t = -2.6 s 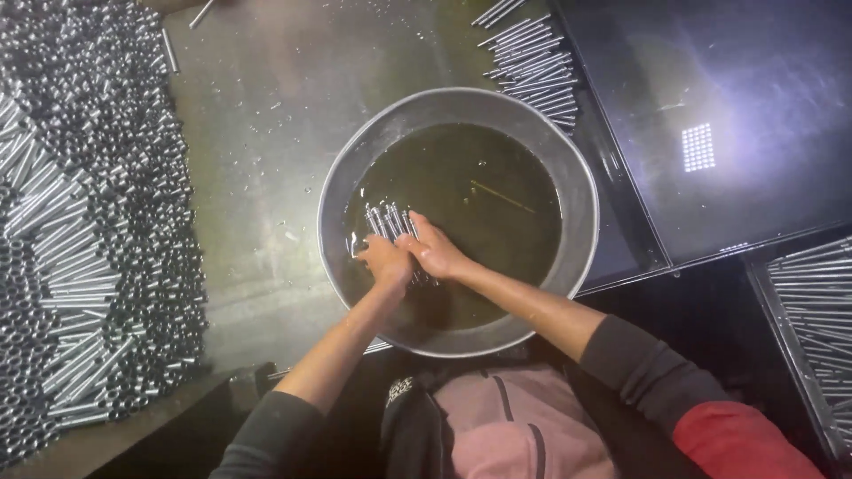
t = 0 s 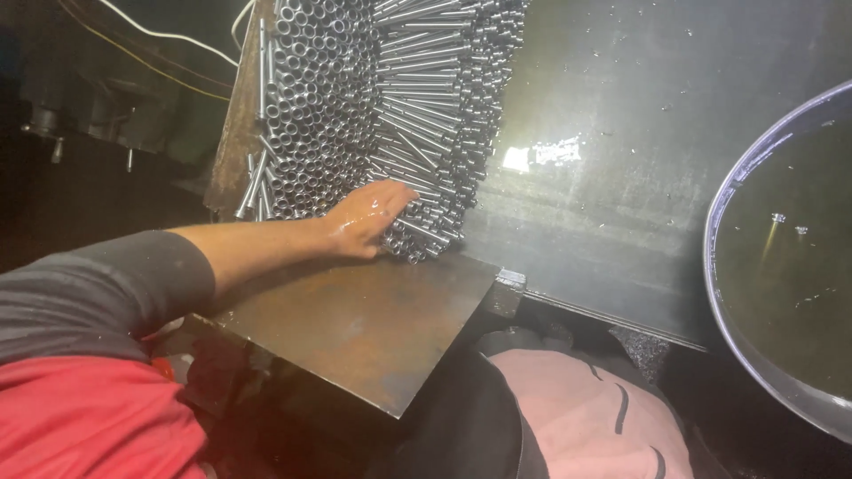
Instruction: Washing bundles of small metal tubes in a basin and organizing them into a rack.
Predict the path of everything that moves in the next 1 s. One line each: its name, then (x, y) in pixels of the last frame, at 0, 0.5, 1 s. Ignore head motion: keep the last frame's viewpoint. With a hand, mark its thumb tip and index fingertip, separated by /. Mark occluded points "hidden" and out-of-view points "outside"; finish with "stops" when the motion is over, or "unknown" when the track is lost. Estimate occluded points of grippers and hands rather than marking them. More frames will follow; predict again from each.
bundle of metal tubes: (397, 221) (390, 215) (399, 154)
left hand: (392, 245)/(415, 198) (383, 239)/(400, 207) (387, 184)/(422, 144)

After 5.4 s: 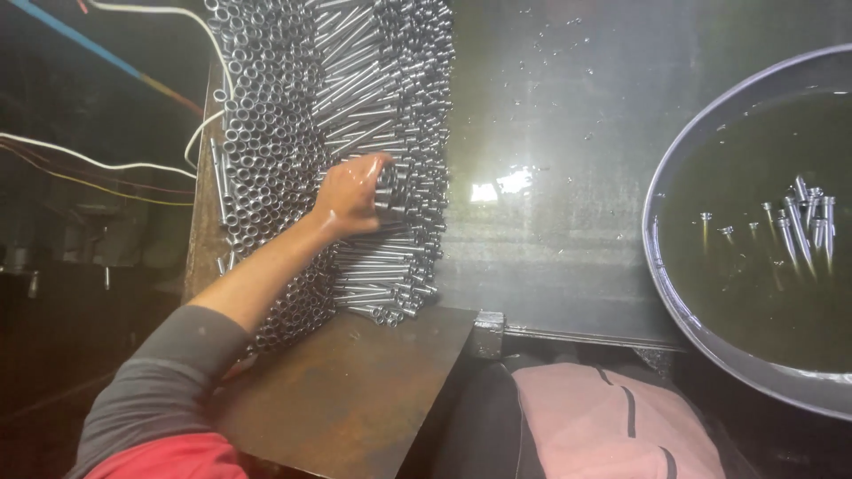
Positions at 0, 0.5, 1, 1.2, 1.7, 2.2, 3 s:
bundle of metal tubes: (387, 190) (344, 107) outside outside outside outside outside
left hand: (383, 213)/(390, 159) (376, 142)/(366, 85) outside outside (825, 168)/(818, 156) (768, 151)/(758, 138) outside

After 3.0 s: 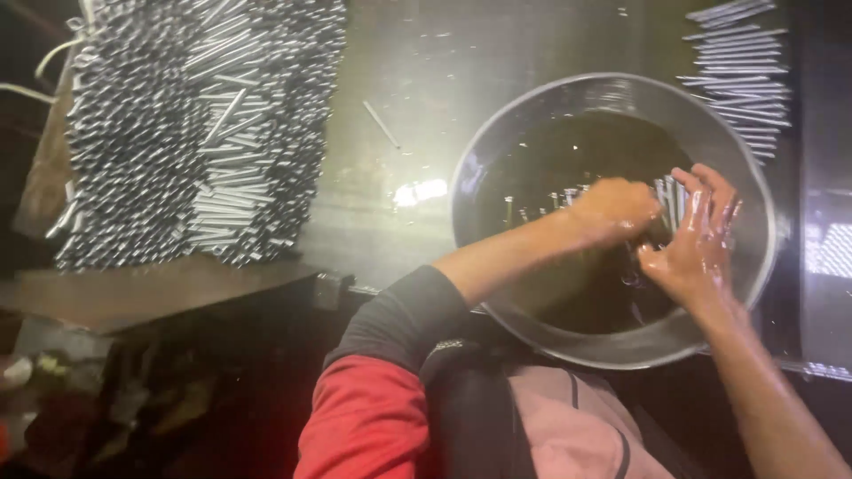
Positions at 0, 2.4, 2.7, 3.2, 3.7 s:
bundle of metal tubes: hidden (246, 142) (244, 65) (602, 210) (608, 223)
left hand: (641, 225)/(635, 224) (226, 164)/(232, 116) (255, 98)/(249, 47) (669, 224)/(614, 218) (592, 222)/(588, 218)
right hand: (644, 239)/(674, 182) (625, 139)/(623, 127) (682, 198)/(694, 175) (638, 250)/(648, 196) (636, 234)/(686, 179)

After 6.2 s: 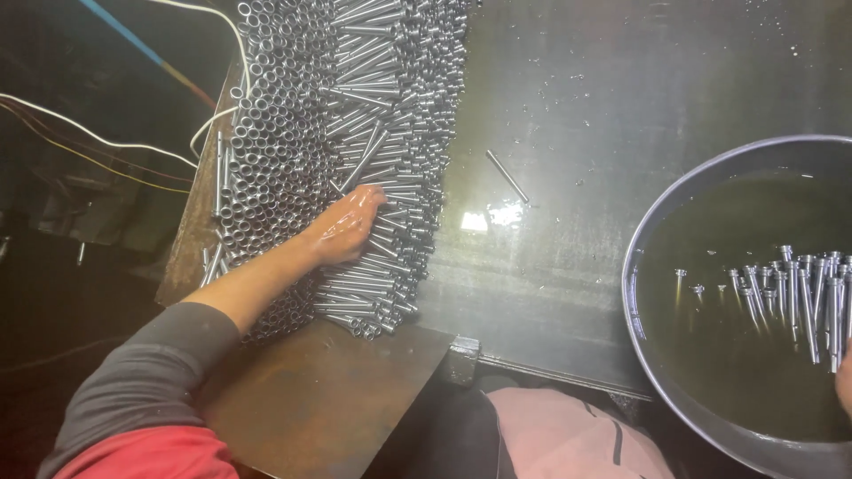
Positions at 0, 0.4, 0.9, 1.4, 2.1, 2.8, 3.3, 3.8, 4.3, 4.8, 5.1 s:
bundle of metal tubes: (374, 220) (374, 220) (380, 223) (391, 217) (765, 294) (694, 309) (704, 295) stops
bundle of metal tubes: hidden hidden hidden hidden hidden hidden hidden hidden (389, 122) (389, 122) (384, 104)
single metal tube: (507, 176) (507, 176) (507, 176) (507, 176) (507, 176) (507, 176) (507, 176) (507, 176) (507, 176) (516, 174) (508, 193)
left hand: (367, 228)/(382, 202) (377, 248)/(370, 163) (381, 254)/(398, 197) (377, 211)/(406, 202) (798, 321)/(778, 297) (706, 314)/(661, 287) (747, 320)/(764, 307) (548, 207)/(557, 217) (413, 181)/(391, 103) (417, 173)/(396, 95) (418, 176)/(405, 85)

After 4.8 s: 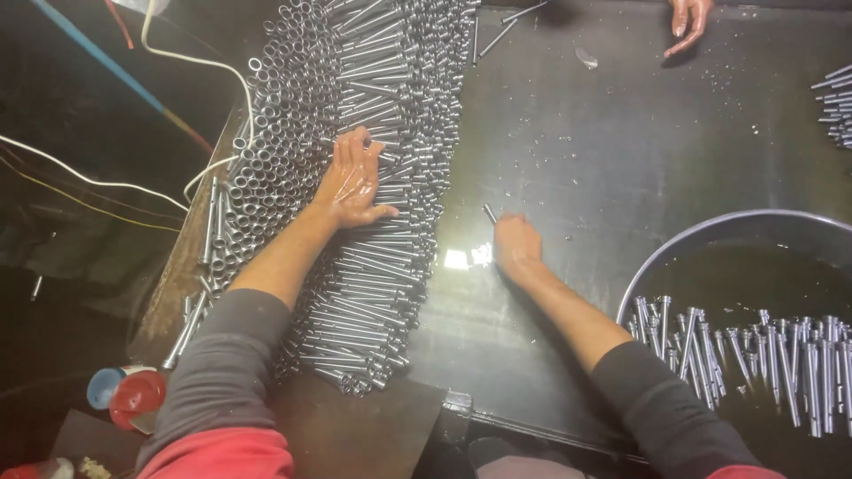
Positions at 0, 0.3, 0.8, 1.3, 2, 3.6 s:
bundle of metal tubes: (369, 153) (369, 154) (358, 143) (344, 129) (694, 355) (668, 337)
single metal tube: (495, 222) (488, 241) (487, 248) (531, 280) hidden hidden
left hand: (399, 220)/(382, 146) (400, 224)/(391, 137) (390, 171)/(374, 155) (340, 144)/(349, 151) (725, 366)/(686, 324) (721, 298)/(692, 290)
right hand: (507, 233)/(508, 233) (483, 248)/(484, 244) (481, 253)/(484, 245) (525, 281)/(521, 273) (808, 398)/(823, 383) (691, 460)/(689, 431)

